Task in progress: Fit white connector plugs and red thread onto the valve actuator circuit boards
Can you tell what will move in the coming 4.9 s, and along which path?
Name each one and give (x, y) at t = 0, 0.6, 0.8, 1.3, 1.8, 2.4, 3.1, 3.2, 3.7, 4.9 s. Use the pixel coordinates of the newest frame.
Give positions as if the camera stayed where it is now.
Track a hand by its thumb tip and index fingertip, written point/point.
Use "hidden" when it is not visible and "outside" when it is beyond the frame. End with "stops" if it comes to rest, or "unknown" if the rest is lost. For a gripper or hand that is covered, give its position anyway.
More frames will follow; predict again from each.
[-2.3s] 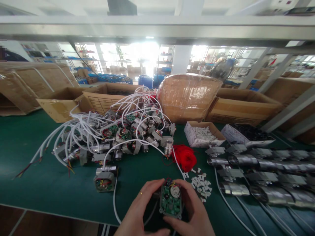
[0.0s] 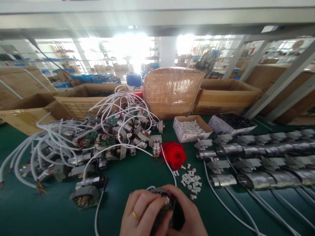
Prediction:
valve actuator with green circuit board and white cable: (165, 208) (164, 205) (163, 206) (162, 208) (162, 201) (163, 201) (164, 204) (164, 205) (164, 209) (164, 207)
strand of red thread: hidden hidden hidden hidden hidden hidden (185, 204) (182, 213) (158, 199) (168, 188)
left hand: (161, 208)/(165, 200) (164, 208)/(170, 214) (161, 206)/(164, 201) (164, 212)/(165, 195) (161, 213)/(158, 184) (162, 217)/(158, 185) (161, 224)/(158, 189) (162, 224)/(158, 188) (164, 227)/(160, 192) (163, 224)/(160, 191)
right hand: (164, 220)/(158, 196) (162, 214)/(162, 190) (162, 216)/(162, 191) (166, 218)/(163, 188) (198, 194)/(191, 182) (200, 200)/(191, 205) (194, 202)/(190, 215) (194, 208)/(192, 225) (162, 197)/(161, 208) (172, 190)/(167, 191)

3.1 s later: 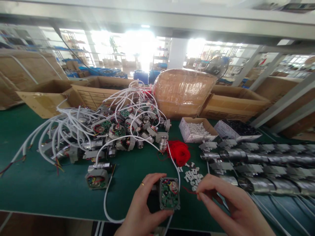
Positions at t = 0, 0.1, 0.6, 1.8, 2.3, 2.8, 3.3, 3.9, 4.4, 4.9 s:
strand of red thread: (193, 192) (191, 199) (167, 187) (174, 179) (171, 176) (164, 181) (165, 180) (174, 179) (179, 188) (179, 201)
right hand: (202, 191)/(197, 201) (202, 196)/(200, 208) (171, 185)/(169, 194) (178, 181)/(173, 182) (172, 176)/(169, 182) (166, 185)/(168, 182) (167, 182)/(172, 180) (177, 181)/(182, 179) (180, 195)/(179, 187) (180, 206)/(180, 196)

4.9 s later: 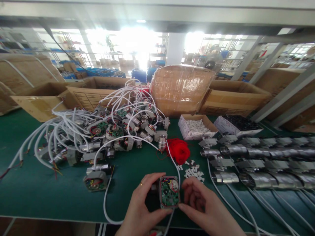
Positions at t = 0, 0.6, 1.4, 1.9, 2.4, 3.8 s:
left hand: (168, 207)/(165, 177) (162, 205)/(166, 177) (164, 199)/(160, 175) unknown
right hand: (179, 205)/(180, 195) (174, 204)/(162, 200) (191, 207)/(181, 203) unknown

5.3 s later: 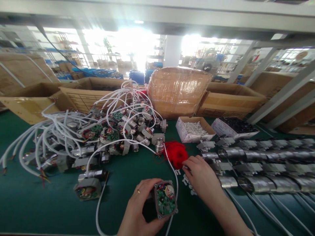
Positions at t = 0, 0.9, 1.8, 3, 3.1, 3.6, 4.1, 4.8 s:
valve actuator with green circuit board and white cable: (165, 199) (175, 198) (179, 196) (188, 198) stops
left hand: (165, 211)/(163, 184) (168, 205)/(171, 183) (177, 203)/(174, 182) (180, 200)/(181, 178) (179, 199)/(181, 177) (178, 199)/(180, 177) (182, 195)/(180, 176) (182, 195)/(182, 177)
right hand: (186, 167)/(182, 168) (197, 199)/(196, 198) (198, 203)/(196, 198) (196, 201)/(194, 199) (195, 202)/(193, 197) (198, 199)/(196, 194) (194, 202)/(193, 200) (198, 200)/(195, 203)

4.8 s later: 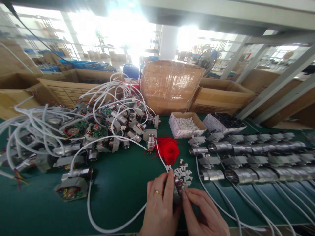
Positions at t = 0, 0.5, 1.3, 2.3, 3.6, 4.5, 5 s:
left hand: (170, 190)/(171, 173) (167, 195)/(168, 172) (165, 196)/(168, 171) (173, 189)/(171, 172) (170, 189)/(170, 171) (168, 193)/(169, 169) (166, 192)/(167, 168)
right hand: (185, 194)/(182, 198) (181, 194)/(181, 189) (186, 192)/(186, 187) (184, 190)/(181, 193) (182, 189)/(180, 188) (180, 190)/(179, 191) (183, 193)/(177, 191)

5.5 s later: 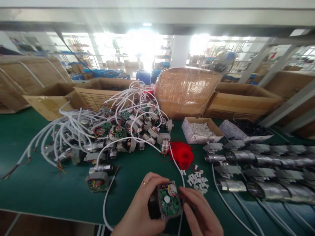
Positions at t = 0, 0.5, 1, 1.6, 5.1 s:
valve actuator with green circuit board and white cable: (168, 200) (169, 201) (172, 194) (174, 200) hidden
small white connector plug: (167, 199) (166, 200) (168, 181) (169, 185) hidden
small cardboard box of white plugs: (202, 131) (202, 131) (202, 131) (202, 131) (189, 124)
left hand: (161, 210)/(170, 184) (159, 216)/(168, 186) (172, 205)/(167, 184) (178, 210)/(168, 190) (183, 131)/(180, 130)
right hand: (186, 204)/(180, 193) (170, 214)/(176, 182) (177, 201)/(177, 181) (192, 220)/(184, 190) unknown

